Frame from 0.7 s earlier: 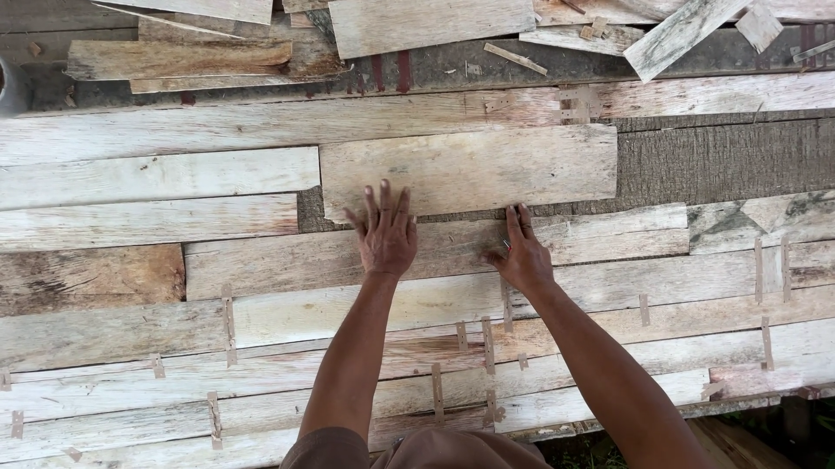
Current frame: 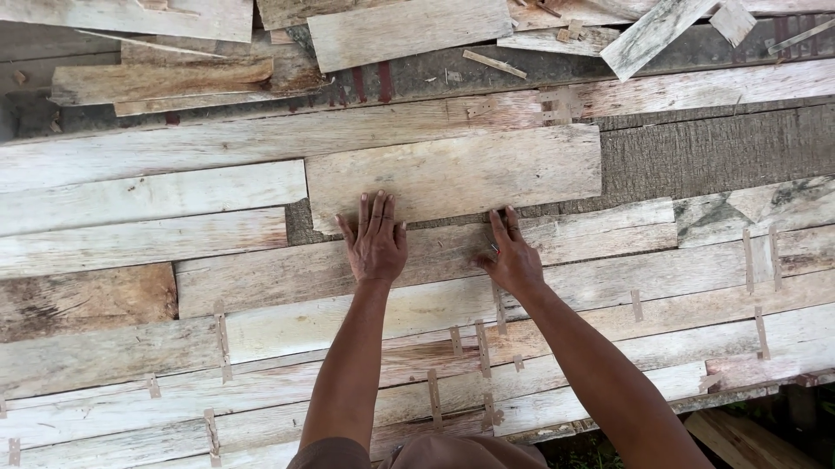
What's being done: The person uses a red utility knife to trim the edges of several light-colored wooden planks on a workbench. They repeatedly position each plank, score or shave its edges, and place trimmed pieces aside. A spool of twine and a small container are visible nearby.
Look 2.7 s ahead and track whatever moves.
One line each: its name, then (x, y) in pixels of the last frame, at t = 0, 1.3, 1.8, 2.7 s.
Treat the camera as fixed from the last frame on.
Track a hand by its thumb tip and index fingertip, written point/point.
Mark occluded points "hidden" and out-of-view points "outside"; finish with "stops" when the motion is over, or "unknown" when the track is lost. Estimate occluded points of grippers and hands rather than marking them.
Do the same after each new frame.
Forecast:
red utility knife: (494, 248) (592, 194) (593, 195) (578, 190)
left hand: (402, 223)/(391, 196) (415, 197)/(391, 151) stops
right hand: (469, 263)/(493, 208) (569, 186)/(601, 176) stops

